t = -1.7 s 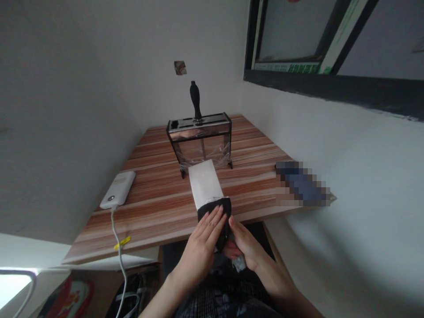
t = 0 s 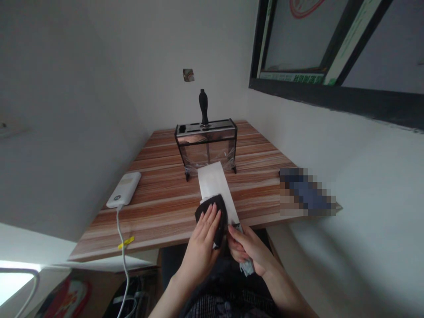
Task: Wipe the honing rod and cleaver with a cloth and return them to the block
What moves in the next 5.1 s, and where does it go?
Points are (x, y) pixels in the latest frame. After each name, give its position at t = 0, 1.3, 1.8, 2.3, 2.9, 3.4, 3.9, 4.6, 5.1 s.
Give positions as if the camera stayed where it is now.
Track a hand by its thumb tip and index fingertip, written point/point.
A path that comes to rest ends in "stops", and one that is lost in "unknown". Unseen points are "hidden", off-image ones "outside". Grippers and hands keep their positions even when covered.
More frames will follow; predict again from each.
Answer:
steel cleaver: (219, 205) (209, 215) (213, 209) (214, 208) (211, 213) stops
black cloth: (213, 216) (198, 182) (212, 202) (221, 227) (198, 191) (194, 183) stops
left hand: (210, 240)/(221, 212) (207, 193)/(209, 172) (215, 218)/(223, 194) (219, 251)/(236, 224) (206, 206)/(209, 184) (204, 197)/(205, 175) (198, 196)/(202, 174) (198, 200)/(207, 179) (181, 195)/(198, 179)
right hand: (228, 227)/(234, 239) (219, 238)/(227, 254) (229, 227)/(228, 244) (231, 229)/(229, 237) (222, 242)/(228, 248) (222, 240)/(230, 249) (220, 238)/(229, 248) (225, 236)/(234, 249) (225, 237)/(234, 248)

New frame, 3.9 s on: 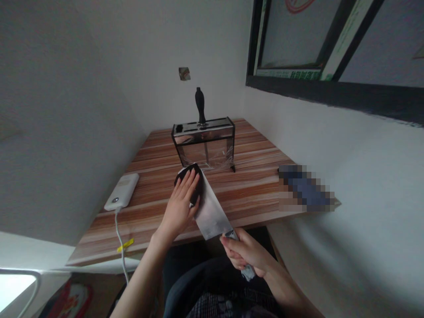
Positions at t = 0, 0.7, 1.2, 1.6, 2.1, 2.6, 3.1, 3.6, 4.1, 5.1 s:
black cloth: (190, 182) (192, 185) (191, 183) (193, 180) (207, 196) (200, 190) (198, 182) (204, 197) (219, 222) (195, 174)
left hand: (197, 196)/(200, 174) (196, 200)/(205, 179) (179, 195)/(196, 179) (176, 189)/(187, 184) (207, 211)/(214, 200) (199, 207)/(212, 185) (196, 194)/(204, 172) (206, 210)/(217, 188) (216, 240)/(235, 219) (203, 183)/(206, 163)
right hand: (220, 238)/(229, 247) (224, 236)/(234, 248) (225, 236)/(234, 247) (224, 236)/(234, 247) (224, 241)/(231, 249) (223, 238)/(233, 249) (223, 241)/(230, 249) (223, 239)/(230, 247) (236, 224)/(234, 239) (219, 247)/(228, 243)

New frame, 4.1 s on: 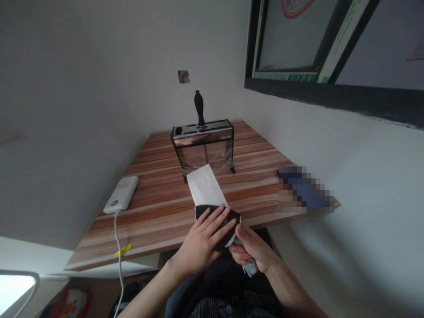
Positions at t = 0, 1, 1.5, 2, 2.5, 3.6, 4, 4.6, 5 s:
steel cleaver: (211, 207) (210, 210) (212, 208) (212, 205) (210, 206) (212, 207) (213, 204) (212, 204) (217, 200)
black cloth: (219, 224) (195, 176) (208, 197) (223, 221) (213, 208) (207, 197) (221, 224) (213, 212) (216, 210)
left hand: (216, 242)/(235, 221) (203, 185)/(205, 165) (215, 210)/(222, 189) (222, 239)/(240, 220) (220, 223)/(230, 202) (215, 211)/(222, 190) (227, 241)/(238, 219) (223, 227)/(231, 205) (224, 225)/(232, 202)
right hand: (236, 226)/(235, 241) (219, 249)/(228, 246) (227, 237)/(231, 244) (232, 235)/(232, 239) (222, 244)/(229, 242) (228, 232)/(233, 248) (232, 225)/(232, 238) (230, 228)/(232, 242) (234, 223)/(234, 238)

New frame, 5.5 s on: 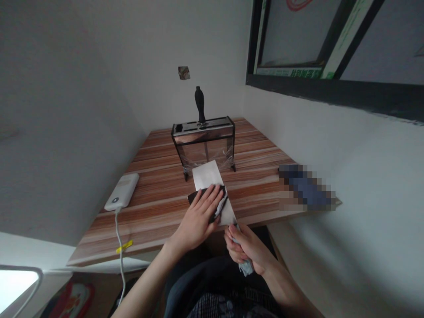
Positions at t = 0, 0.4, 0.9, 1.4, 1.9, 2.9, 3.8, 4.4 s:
black cloth: (209, 200) (197, 174) (206, 192) (215, 221) (220, 216) (202, 180) (220, 221) (204, 186)
left hand: (216, 215)/(224, 192) (206, 184)/(209, 163) (215, 205)/(221, 183) (219, 241)/(235, 218) (223, 234)/(238, 211) (210, 192)/(217, 172) (221, 242)/(239, 220) (213, 198)/(222, 177)
right hand: (230, 225)/(232, 241) (225, 232)/(233, 248) (227, 225)/(237, 245) (231, 220)/(238, 238) (229, 226)/(233, 237) (223, 234)/(233, 247) (223, 244)/(226, 237) (221, 247)/(229, 242)

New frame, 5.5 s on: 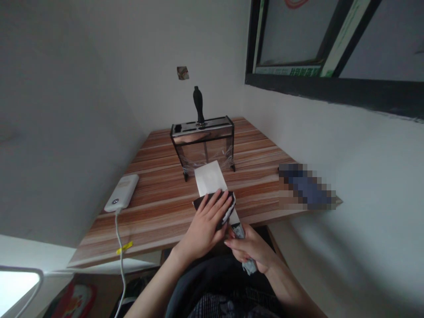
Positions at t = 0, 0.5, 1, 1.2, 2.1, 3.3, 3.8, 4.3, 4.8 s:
black cloth: (215, 208) (225, 220) (210, 186) (205, 177) (207, 186) (212, 195) (198, 171) (215, 198) (226, 221)
left hand: (226, 223)/(234, 199) (231, 239)/(245, 217) (219, 198)/(228, 178) (215, 188)/(222, 169) (216, 199)/(223, 177) (221, 211)/(229, 188) (209, 182)/(212, 160) (225, 213)/(233, 190) (235, 242)/(247, 218)

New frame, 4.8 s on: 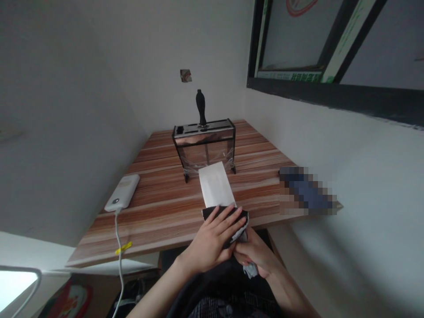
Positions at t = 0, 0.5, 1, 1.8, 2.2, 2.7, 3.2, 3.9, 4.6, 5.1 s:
steel cleaver: (219, 204) (219, 204) (215, 207) (220, 205) (217, 205) (213, 210) (217, 206) (226, 200) (230, 193) (207, 193)
black cloth: (226, 223) (214, 187) (204, 172) (226, 223) (220, 210) (199, 177) (211, 190) (231, 219) (226, 208) (207, 215)
left hand: (234, 244)/(247, 220) (224, 198)/(232, 178) (213, 182)/(218, 163) (231, 244)/(245, 222) (227, 226)/(238, 204) (210, 188)/(214, 168) (221, 203)/(228, 183) (238, 237)/(250, 217) (226, 217)/(229, 196) (194, 203)/(205, 192)
right hand: (230, 246)/(232, 235) (226, 245)/(234, 242) (224, 250)/(231, 244) (228, 244)/(234, 236) (227, 246)/(235, 242) (224, 254)/(232, 248) (226, 247)/(233, 242) (234, 238)/(238, 233) (231, 227)/(241, 228) (218, 220)/(220, 217)

